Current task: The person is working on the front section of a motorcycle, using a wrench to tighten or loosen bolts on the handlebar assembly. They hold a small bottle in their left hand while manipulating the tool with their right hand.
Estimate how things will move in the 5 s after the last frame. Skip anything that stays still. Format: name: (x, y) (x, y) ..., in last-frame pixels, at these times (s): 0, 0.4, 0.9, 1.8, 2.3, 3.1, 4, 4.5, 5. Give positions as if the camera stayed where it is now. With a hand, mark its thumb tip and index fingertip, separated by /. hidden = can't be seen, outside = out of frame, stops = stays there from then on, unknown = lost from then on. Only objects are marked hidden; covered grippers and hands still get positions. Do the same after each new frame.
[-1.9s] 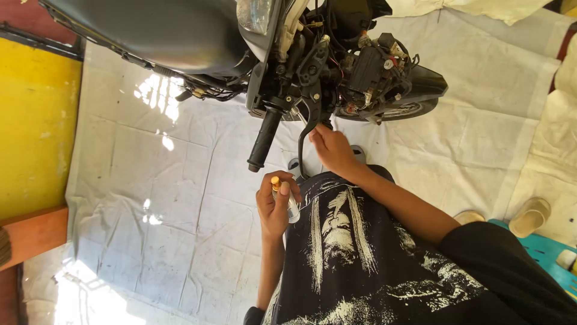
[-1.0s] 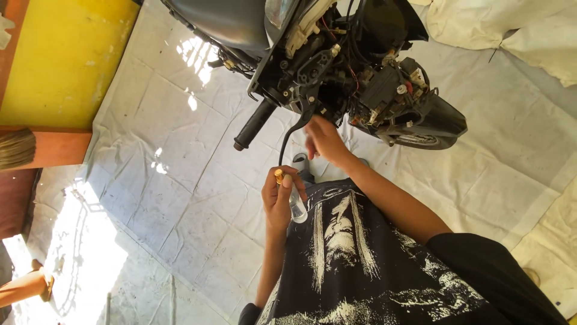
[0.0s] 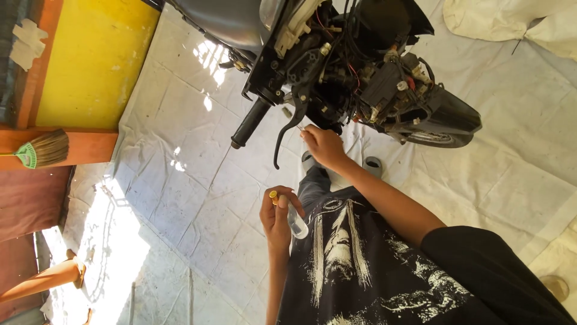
small clear spray bottle with gold nozzle: (290, 215) (269, 197) (243, 185) (241, 183) (223, 182) (197, 184) (200, 178) (196, 182) (194, 179)
gray toothbrush: (301, 129) (303, 117) (301, 121) (298, 131) (253, 141) (249, 153) (244, 142) (249, 158) (256, 134)
left hand: (282, 197)/(290, 190) (269, 181)/(278, 176) (255, 181)/(236, 155) (253, 175)/(243, 162) (234, 177)/(224, 164) (208, 182)/(201, 166) (214, 177)/(204, 159) (210, 182)/(200, 164) (207, 178)/(196, 160)
right hand: (303, 134)/(304, 138) (309, 120)/(305, 122) (321, 117)/(316, 122) (301, 143)/(300, 137) (265, 153)/(251, 139) (259, 161)/(248, 154) (252, 152)/(242, 141) (256, 170)/(246, 158) (263, 147)/(254, 134)

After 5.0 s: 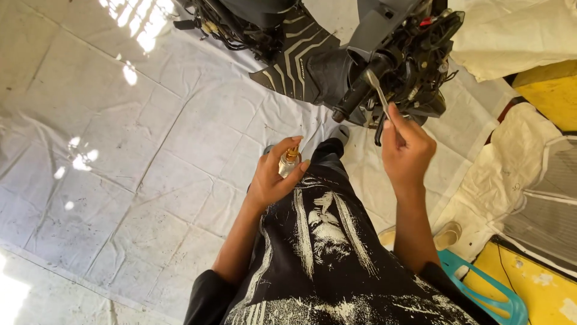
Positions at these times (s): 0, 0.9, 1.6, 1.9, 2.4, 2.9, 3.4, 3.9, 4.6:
small clear spray bottle with gold nozzle: (288, 165) (293, 168) (292, 177) (288, 178) (291, 185) (288, 176) (296, 178) (301, 170) (298, 164)
gray toothbrush: (385, 105) (376, 118) (405, 84) (399, 82) (408, 93) (398, 81) (408, 101) (397, 84) (401, 81)
left hand: (305, 163)/(299, 138) (310, 167)/(304, 143) (309, 178)/(302, 155) (303, 179)/(293, 152) (307, 184)/(298, 159) (303, 175)/(293, 149) (310, 176)/(301, 149) (316, 172)/(307, 143) (313, 166)/(303, 137)
right hand: (390, 120)/(389, 104) (383, 134)/(378, 125) (414, 98)/(406, 85) (407, 95)/(407, 108) (424, 106)/(420, 125) (409, 95)/(402, 79) (416, 113)/(410, 102) (404, 96)/(398, 84) (412, 94)/(406, 79)

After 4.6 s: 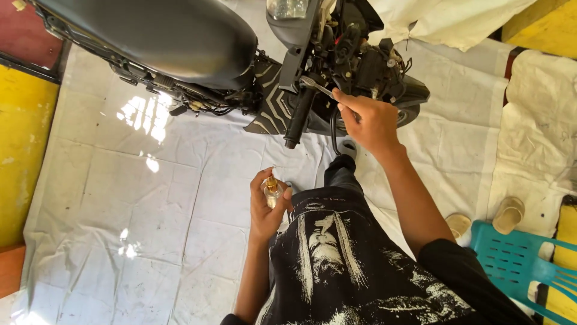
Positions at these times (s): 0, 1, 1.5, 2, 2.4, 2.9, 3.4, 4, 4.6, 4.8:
small clear spray bottle with gold nozzle: (273, 194) (277, 193) (288, 173) (310, 162) (342, 141) (351, 139) (346, 147) (316, 151) (283, 148) (281, 153)
gray toothbrush: (331, 94) (327, 95) (343, 92) (339, 80) (346, 79) (362, 86) (356, 77) (342, 81) (343, 86) (334, 84)
left hand: (288, 191)/(269, 170) (292, 188)/(274, 165) (303, 168)/(283, 147) (312, 150)/(286, 133) (349, 136)/(324, 116) (358, 131)/(334, 110) (355, 138)/(330, 121) (334, 144)/(310, 123) (302, 145)/(287, 120) (298, 149)/(284, 127)
right hand: (346, 101)/(334, 92) (338, 104)/(328, 96) (361, 101)/(347, 95) (354, 84)/(341, 79) (365, 83)/(353, 85) (380, 85)/(364, 83) (370, 70)/(360, 78) (358, 77)/(344, 79) (349, 77)/(363, 88) (334, 70)/(337, 87)

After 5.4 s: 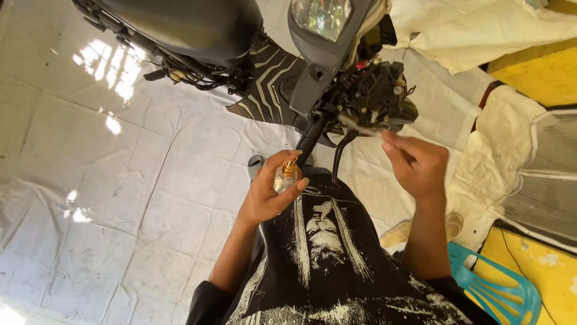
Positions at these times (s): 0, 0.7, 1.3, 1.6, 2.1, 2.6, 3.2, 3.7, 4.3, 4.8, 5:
small clear spray bottle with gold nozzle: (286, 179) (299, 177) (325, 142) (339, 144) (324, 154) (325, 162) (323, 159) stops
gray toothbrush: (375, 134) (356, 134) (363, 138) (387, 115) (357, 95) (350, 91) (354, 99) (361, 102) (352, 115) (352, 97) (355, 102)
left hand: (303, 181)/(297, 154) (315, 180)/(313, 151) (340, 130)/(336, 105) (354, 136)/(351, 111) (343, 150)/(335, 123) (340, 159)/(339, 131) (340, 157)/(339, 128) (338, 156)/(332, 126) stops
right hand: (384, 139)/(381, 139) (363, 143)/(361, 141) (371, 145)/(366, 141) (395, 123)/(394, 117) (372, 91)/(374, 106) (369, 90)/(368, 96) (362, 102)/(367, 112) (369, 112)/(372, 119) (355, 134)/(357, 134) (358, 120)/(358, 123) (361, 120)/(363, 126)

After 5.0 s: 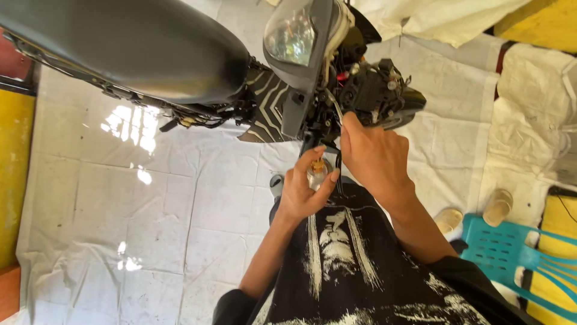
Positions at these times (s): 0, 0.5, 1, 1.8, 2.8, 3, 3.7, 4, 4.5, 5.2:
small clear spray bottle with gold nozzle: (317, 176) (317, 180) (322, 177) (331, 168) (353, 130) (349, 132) (315, 167) (311, 169) (305, 172) (308, 174)
gray toothbrush: (340, 114) (342, 118) (348, 123) (349, 106) (379, 101) (376, 99) (324, 108) (324, 109) (326, 101) (323, 105)
left hand: (335, 170)/(321, 148) (334, 174)/(323, 153) (336, 170)/(329, 147) (344, 156)/(326, 136) (360, 111)/(351, 91) (353, 112)/(345, 94) (320, 156)/(298, 131) (316, 158)/(294, 133) (303, 158)/(280, 137) (318, 161)/(297, 135)
right hand: (350, 129)/(354, 134) (348, 129)/(356, 144) (360, 135)/(358, 145) (366, 113)/(359, 115) (391, 119)/(385, 102) (388, 110)/(372, 96) (330, 108)/(316, 108) (329, 106)/(316, 107) (334, 106)/(320, 104) (329, 112)/(316, 109)

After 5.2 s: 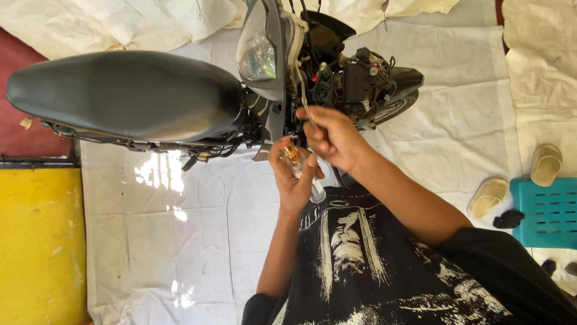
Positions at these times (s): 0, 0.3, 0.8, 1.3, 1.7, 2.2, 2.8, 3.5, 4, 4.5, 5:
small clear spray bottle with gold nozzle: (304, 172) (303, 175) (300, 176) (315, 165) (358, 91) (352, 78) (346, 116) stops
gray toothbrush: (306, 107) (308, 103) (311, 118) (314, 111) (408, 2) (357, 36) (324, 31) (323, 51) (323, 48) (320, 60) (327, 34)
left hand: (311, 157)/(284, 139) (312, 159)/(288, 139) (309, 164)/(286, 141) (325, 158)/(302, 141) (354, 73)/(330, 68) (350, 59)/(329, 60) (341, 103)/(316, 105) (342, 110)/(320, 112) stops
right hand: (313, 111)/(301, 111) (316, 108)/(305, 109) (321, 125)/(307, 125) (330, 116)/(315, 122) (416, 7)/(402, 15) (371, 34)/(358, 40) (337, 25)/(332, 33) (337, 45)/(335, 53) (330, 41)/(325, 47) (332, 53)/(331, 64) (338, 28)/(334, 37)

